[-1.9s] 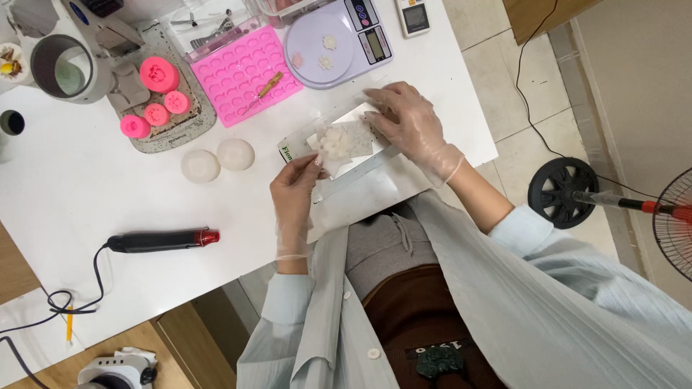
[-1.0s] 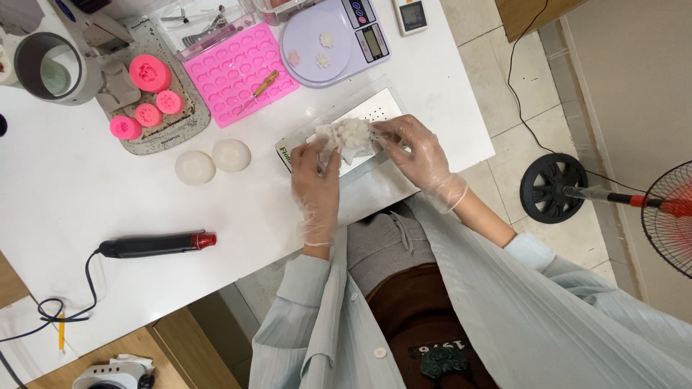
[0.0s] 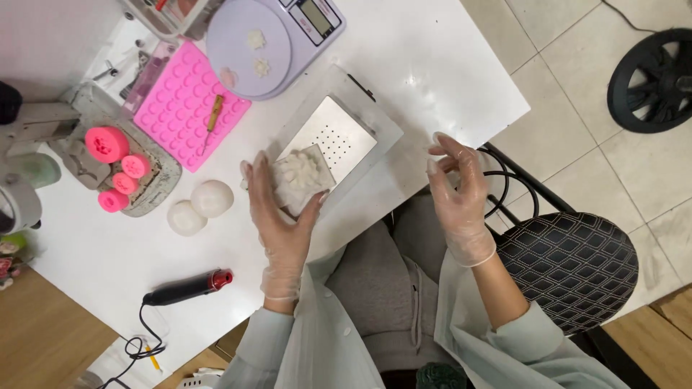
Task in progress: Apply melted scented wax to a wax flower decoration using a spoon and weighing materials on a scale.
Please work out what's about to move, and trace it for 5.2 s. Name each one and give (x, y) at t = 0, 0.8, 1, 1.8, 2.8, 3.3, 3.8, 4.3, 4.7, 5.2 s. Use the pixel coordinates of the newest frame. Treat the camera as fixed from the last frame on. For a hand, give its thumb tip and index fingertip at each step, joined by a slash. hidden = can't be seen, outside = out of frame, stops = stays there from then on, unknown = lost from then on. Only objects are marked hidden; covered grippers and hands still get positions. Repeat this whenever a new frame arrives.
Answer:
white wax flower on star-shaped base: (296, 175) (281, 225) (282, 242) (293, 236) (290, 218) (301, 207) (315, 198) stops
left hand: (321, 196)/(261, 157) (313, 257)/(246, 243) (311, 264)/(257, 246) (312, 252)/(273, 228) (312, 233)/(266, 211) (307, 225)/(254, 218) (347, 191)/(286, 194) (344, 186)/(293, 184) (343, 185)/(291, 184) (342, 186)/(300, 182)
right hand: (429, 163)/(438, 137) (331, 230)/(316, 208) (313, 246)/(294, 227) (300, 254)/(285, 229) (306, 215)/(299, 196) (329, 219)/(306, 181) (318, 203)/(301, 194) (320, 204)/(309, 197) (324, 200)/(312, 195) (319, 201)/(316, 193)

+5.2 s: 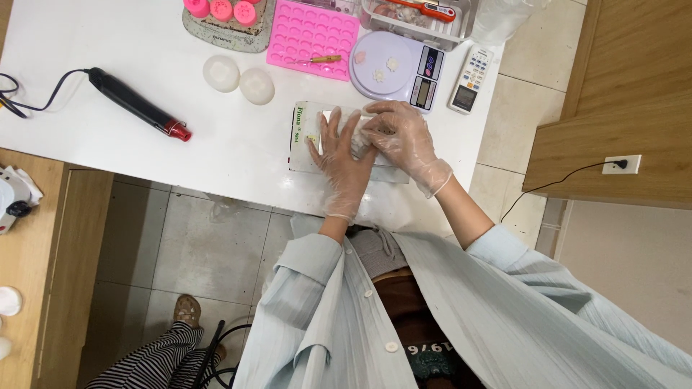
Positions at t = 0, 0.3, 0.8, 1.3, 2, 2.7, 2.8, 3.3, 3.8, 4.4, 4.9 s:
left hand: (378, 147)/(358, 114) (378, 147)/(356, 115) (377, 151)/(347, 115) (379, 169)/(342, 116) (359, 166)/(349, 123) (361, 171)/(349, 157) (361, 171)/(351, 162) (363, 172)/(353, 168) (362, 169)/(352, 166) (359, 168)/(350, 166) (360, 168)/(346, 163)
right hand: (366, 135)/(370, 129) (366, 132)/(370, 128) (394, 104)/(395, 98) (413, 125)/(403, 117) (398, 161)/(381, 161) (406, 155)/(395, 149) (406, 155)/(396, 146) (397, 157)/(392, 145) (393, 158)/(395, 137) (374, 167)/(381, 129) (375, 165)/(378, 131)

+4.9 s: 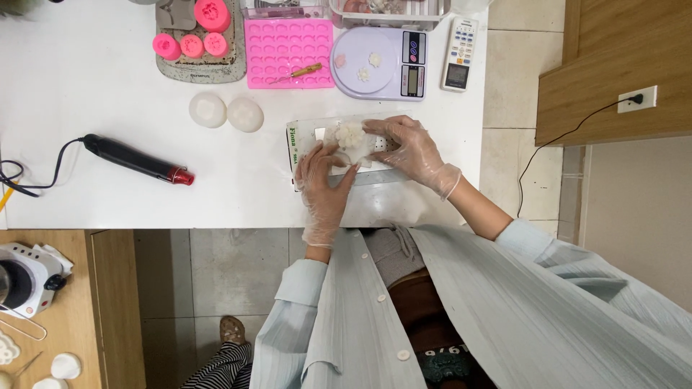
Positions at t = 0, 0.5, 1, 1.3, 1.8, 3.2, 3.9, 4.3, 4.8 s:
white wax flower on star-shaped base: (349, 138) (341, 139) (336, 142) (335, 141) (338, 140) (380, 173) (306, 198) (312, 193) (317, 189)
left hand: (357, 167)/(342, 166) (350, 167)/(333, 170) (349, 170)/(331, 173) (346, 168)/(331, 172) (348, 170)/(330, 172) (325, 242)/(314, 233) (255, 254)/(256, 246) stops
right hand: (371, 160)/(366, 126) (364, 160)/(350, 121) (364, 162)/(348, 129) (364, 164)/(349, 129) (364, 162)/(353, 125) (405, 174)/(400, 131) (308, 225)/(303, 172) (302, 208)/(316, 169) (306, 202)/(323, 174)

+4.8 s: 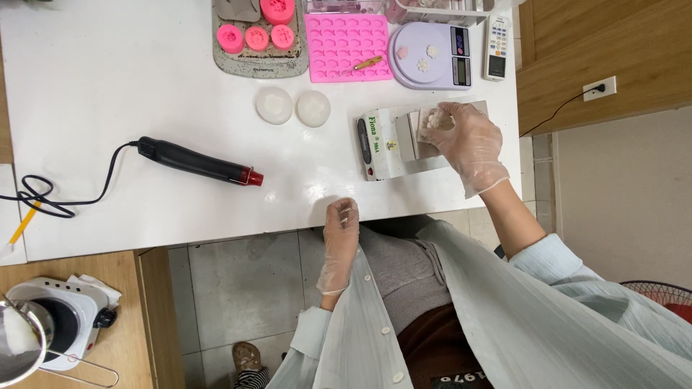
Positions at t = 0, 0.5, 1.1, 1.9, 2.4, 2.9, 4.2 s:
white wax flower on star-shaped base: (437, 122) (435, 117) (435, 116) (459, 114) (554, 102) (598, 97) (470, 177)
left hand: (354, 206)/(348, 202) (355, 205)/(350, 200) (373, 195)/(367, 189) (456, 147)/(426, 107) (497, 131)/(505, 75) (546, 138)/(578, 76) (490, 200)/(451, 163)
right hand: (425, 136)/(442, 107) (421, 133)/(440, 103) (425, 131)/(439, 102) (451, 124)/(467, 91) (542, 129)/(574, 66) (581, 120)/(605, 57) (507, 198)/(487, 153)

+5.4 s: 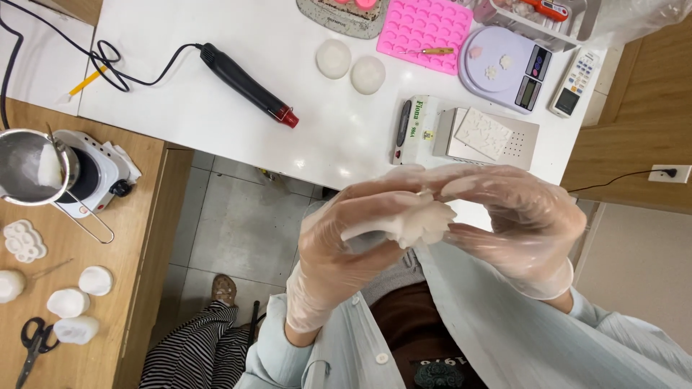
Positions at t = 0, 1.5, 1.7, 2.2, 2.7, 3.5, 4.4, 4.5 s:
white wax flower on star-shaped base: (413, 221) (251, 370) outside outside outside outside outside outside
long gold spoon: (52, 140) (52, 140) (52, 140) (52, 140) (59, 164) (36, 162) (37, 142) (25, 140)
left hand: (420, 240)/(408, 197) (284, 346)/(193, 369) outside outside outside outside outside outside
right hand: (437, 231)/(459, 187) (322, 209)/(308, 176) (239, 220)/(222, 197) outside/(12, 206) outside outside outside outside

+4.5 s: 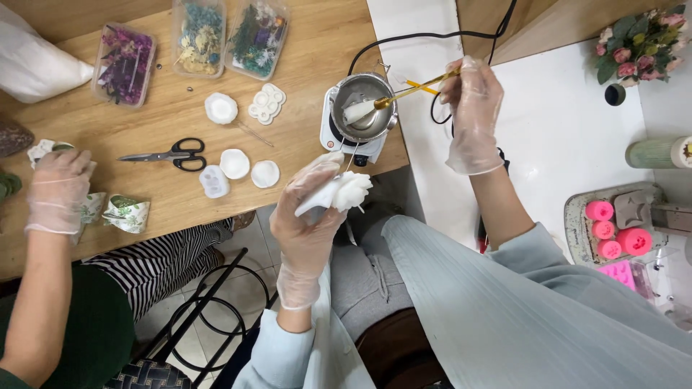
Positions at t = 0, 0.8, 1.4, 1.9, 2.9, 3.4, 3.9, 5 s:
white wax flower on star-shaped base: (345, 192) (387, 192) (393, 198) (393, 201) (393, 206) (395, 208) (395, 207) (387, 212)
long gold spoon: (416, 88) (459, 120) (473, 127) (481, 129) (503, 152) (501, 165) (509, 173) (530, 173)
left hand: (349, 198)/(327, 172) (384, 202)/(367, 167) (392, 204)/(374, 170) (380, 205)/(374, 171) (386, 199)/(369, 175) (396, 207)/(372, 177) (393, 210)/(373, 177) (398, 223)/(366, 185)
right hand: (469, 61)/(454, 69) (559, 63)/(537, 96) (597, 72)/(564, 105) (632, 76)/(579, 118) (665, 163)/(619, 141) (674, 171)/(625, 165) (632, 230)/(623, 190) (689, 220)/(635, 186)

